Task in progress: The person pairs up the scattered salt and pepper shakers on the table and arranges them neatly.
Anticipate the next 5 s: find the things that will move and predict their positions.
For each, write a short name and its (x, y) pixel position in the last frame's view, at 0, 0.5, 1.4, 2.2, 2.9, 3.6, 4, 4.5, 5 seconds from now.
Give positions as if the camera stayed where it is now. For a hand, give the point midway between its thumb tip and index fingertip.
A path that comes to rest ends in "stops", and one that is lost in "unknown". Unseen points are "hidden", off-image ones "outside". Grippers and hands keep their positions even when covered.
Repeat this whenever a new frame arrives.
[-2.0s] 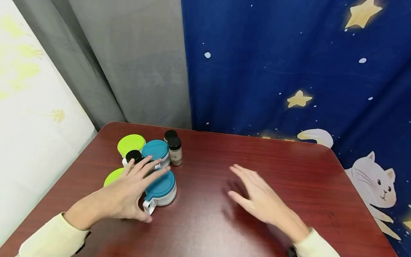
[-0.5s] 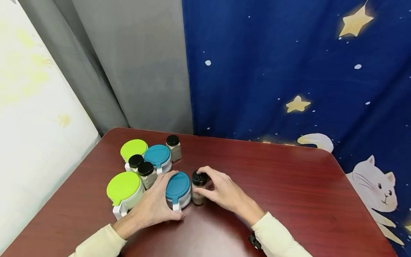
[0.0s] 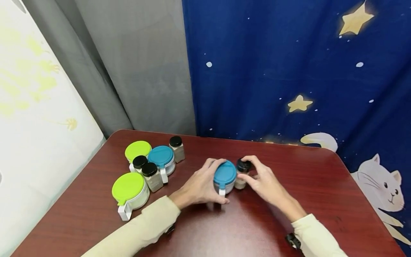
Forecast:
blue-lidded seasoning pot: (225, 177) (266, 165) (274, 161) stops
round black-capped shaker: (242, 173) (283, 163) (291, 160) stops
square black-capped shaker: (152, 176) (152, 176) (152, 176) (152, 176) (152, 176) (152, 176) (152, 176) (152, 177) (153, 190)
left hand: (225, 180) (265, 168) (274, 163) (271, 162) (247, 166) (192, 201) (127, 191) (127, 202) (127, 199)
right hand: (236, 169) (278, 158) (289, 157) (293, 157) (282, 155) (226, 171) (176, 175) (149, 178) (147, 189)

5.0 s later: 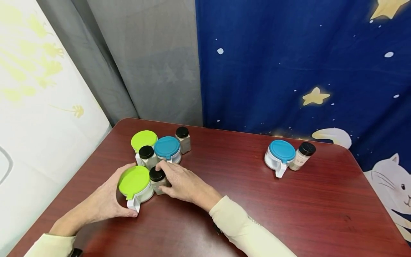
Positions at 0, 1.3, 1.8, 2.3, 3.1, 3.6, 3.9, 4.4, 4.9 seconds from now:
green-lidded seasoning pot: (136, 185) (154, 199) (195, 184) (218, 160) (224, 147) stops
square black-capped shaker: (159, 181) (180, 196) (220, 184) (239, 164) (244, 148) stops
left hand: (133, 189) (150, 203) (190, 188) (213, 163) (220, 149) (221, 148) (219, 144) (133, 125) (139, 140)
right hand: (153, 180) (171, 191) (213, 179) (235, 157) (239, 142) (241, 140) (242, 135) (169, 160) (141, 161)

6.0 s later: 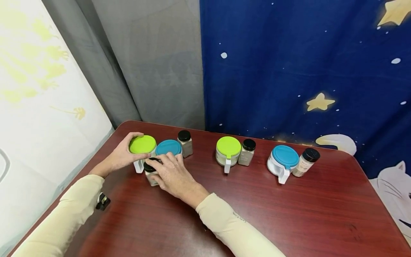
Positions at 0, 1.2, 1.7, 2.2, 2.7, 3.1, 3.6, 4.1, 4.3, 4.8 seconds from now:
green-lidded seasoning pot: (143, 149) (133, 155) (141, 180) (176, 191) (213, 192) (245, 193) (275, 192) (289, 196) (291, 196) (295, 199)
square black-capped shaker: (153, 173) (152, 175) (166, 181) (201, 193) (239, 196) (270, 195) (300, 196) (313, 199) (315, 198) (320, 201)
left hand: (141, 144) (130, 158) (139, 184) (175, 197) (215, 200) (246, 201) (275, 198) (292, 204) (294, 204) (298, 208)
right hand: (144, 170) (142, 173) (157, 179) (193, 191) (232, 193) (264, 192) (295, 193) (309, 197) (312, 196) (318, 198)

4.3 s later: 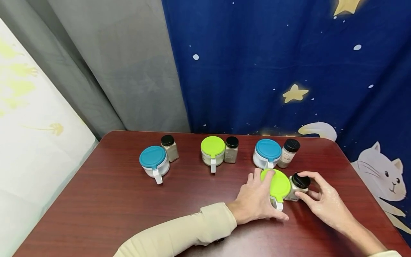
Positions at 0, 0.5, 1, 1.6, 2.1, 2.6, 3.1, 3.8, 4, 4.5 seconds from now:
blue-lidded seasoning pot: (154, 161) (154, 161) (154, 161) (154, 161) (154, 161) (153, 161) (155, 161) (155, 163) (154, 166) (165, 182)
square black-capped shaker: (170, 148) (170, 148) (170, 148) (170, 148) (170, 148) (168, 148) (172, 154) (173, 158) (173, 160) (187, 177)
left hand: (279, 195) (283, 198) (282, 200) (213, 222) (147, 179) (150, 162) (150, 162) (151, 165) (150, 168) (162, 185)
right hand: (295, 186) (301, 187) (308, 182) (270, 195) (192, 201) (164, 152) (164, 151) (166, 155) (165, 157) (179, 175)

